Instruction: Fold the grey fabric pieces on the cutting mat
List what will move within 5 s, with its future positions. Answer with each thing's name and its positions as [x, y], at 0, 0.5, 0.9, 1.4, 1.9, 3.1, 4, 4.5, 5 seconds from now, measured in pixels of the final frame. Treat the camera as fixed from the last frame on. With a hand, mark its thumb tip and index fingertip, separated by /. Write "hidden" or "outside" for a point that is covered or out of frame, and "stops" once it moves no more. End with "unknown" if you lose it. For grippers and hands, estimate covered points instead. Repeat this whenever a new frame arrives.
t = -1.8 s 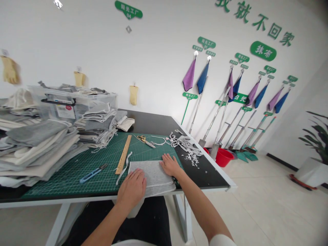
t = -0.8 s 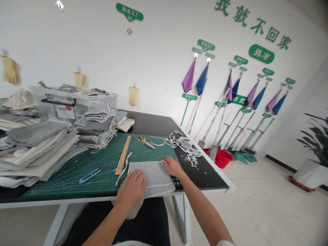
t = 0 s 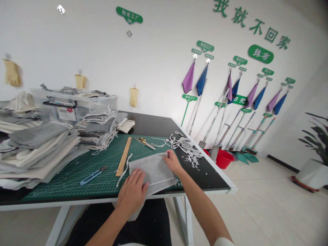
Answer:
grey fabric piece: [153, 173] [160, 139] [156, 169] [154, 178] [156, 176] [156, 179] [154, 170] [152, 171] [150, 171]
left hand: [146, 183]/[146, 173] [147, 186]/[144, 172] [147, 189]/[146, 170] [142, 194]/[152, 182] [142, 186]/[148, 180] [139, 187]/[145, 182] [141, 170]/[140, 167] [143, 172]/[142, 176] [139, 171]/[136, 167]
right hand: [165, 157]/[165, 154] [170, 142]/[168, 137] [154, 188]/[151, 186] [166, 201]/[158, 182] [172, 196]/[164, 179] [171, 193]/[165, 185] [165, 167]/[168, 174] [159, 173]/[159, 167] [155, 176]/[150, 171]

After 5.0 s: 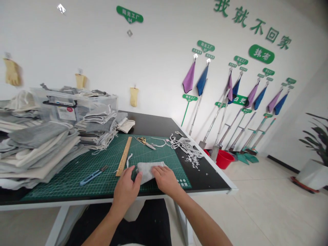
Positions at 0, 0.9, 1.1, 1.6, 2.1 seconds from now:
grey fabric piece: [150, 171] [139, 170] [140, 169] [141, 160] [141, 150]
left hand: [140, 172]/[136, 167] [132, 170]/[134, 167] [131, 172]/[135, 165] [133, 167]/[131, 160] [128, 180]/[124, 171]
right hand: [156, 176]/[150, 171] [150, 178]/[147, 169] [151, 176]/[151, 167] [141, 176]/[136, 177] [143, 152]/[141, 151]

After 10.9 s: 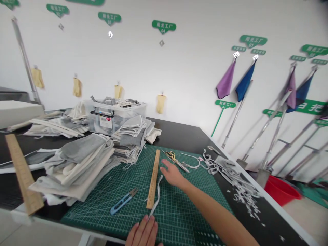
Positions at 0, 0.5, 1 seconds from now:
left hand: [157, 240]/[157, 222] outside/[162, 234] outside/[123, 239]
right hand: [162, 167]/[161, 160] [155, 204]/[151, 192] [154, 210]/[148, 198]

